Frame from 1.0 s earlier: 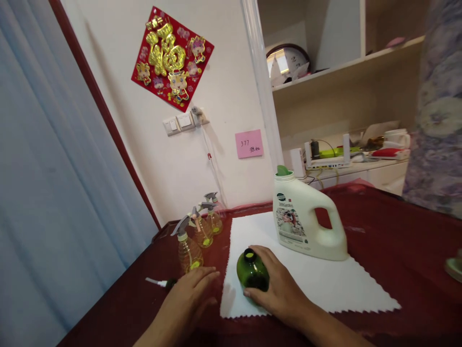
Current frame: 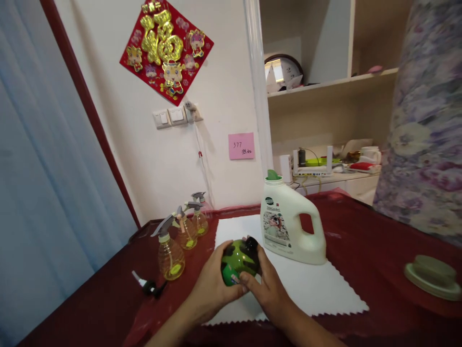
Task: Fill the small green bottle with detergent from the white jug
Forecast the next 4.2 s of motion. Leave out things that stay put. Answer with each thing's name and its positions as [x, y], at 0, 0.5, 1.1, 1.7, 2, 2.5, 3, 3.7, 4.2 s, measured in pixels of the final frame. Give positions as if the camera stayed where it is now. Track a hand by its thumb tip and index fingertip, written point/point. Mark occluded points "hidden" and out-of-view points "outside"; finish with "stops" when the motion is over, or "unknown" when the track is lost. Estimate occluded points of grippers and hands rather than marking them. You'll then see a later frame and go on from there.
small round green bottle: [240, 262] [234, 229] [237, 217] [248, 217] [249, 216] [248, 221] [234, 194] [231, 246] [231, 247]
white detergent jug: [289, 223] [289, 223] [289, 223] [289, 223] [289, 223] [289, 224] [291, 223] [300, 237] [290, 243]
left hand: [248, 284]/[235, 242] [242, 240]/[230, 216] [247, 222]/[230, 207] [253, 228]/[240, 206] [254, 226]/[242, 206] [252, 230]/[240, 211] [246, 203]/[224, 187] [236, 261]/[224, 234] [236, 262]/[224, 235]
right hand: [242, 272]/[249, 241] [252, 256]/[256, 237] [246, 264]/[243, 256] [281, 217]/[283, 213] [290, 190]/[291, 185] [289, 206]/[300, 197] [295, 207]/[303, 205] [282, 220]/[292, 206] [273, 234]/[281, 216]

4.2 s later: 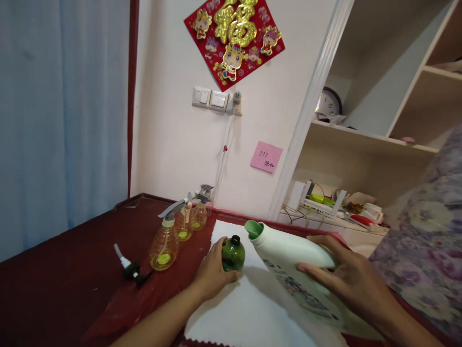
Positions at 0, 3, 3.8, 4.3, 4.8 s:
white detergent jug: [303, 275] [298, 267] [288, 261] [285, 258] [300, 271]
left hand: [236, 273]/[228, 239] [241, 263]/[225, 232] [237, 259]/[226, 232] [238, 254]/[225, 230] [237, 264]/[231, 234]
right hand: [300, 262]/[305, 244] [322, 257]/[319, 251] [316, 249]/[312, 259] [303, 253]/[310, 256] [298, 256]/[308, 255]

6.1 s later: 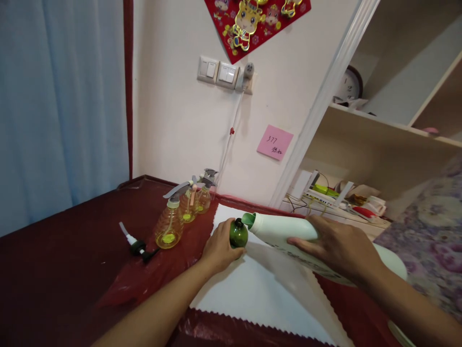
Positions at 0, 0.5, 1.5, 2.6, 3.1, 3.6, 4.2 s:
white detergent jug: [320, 248] [322, 246] [324, 244] [324, 240] stops

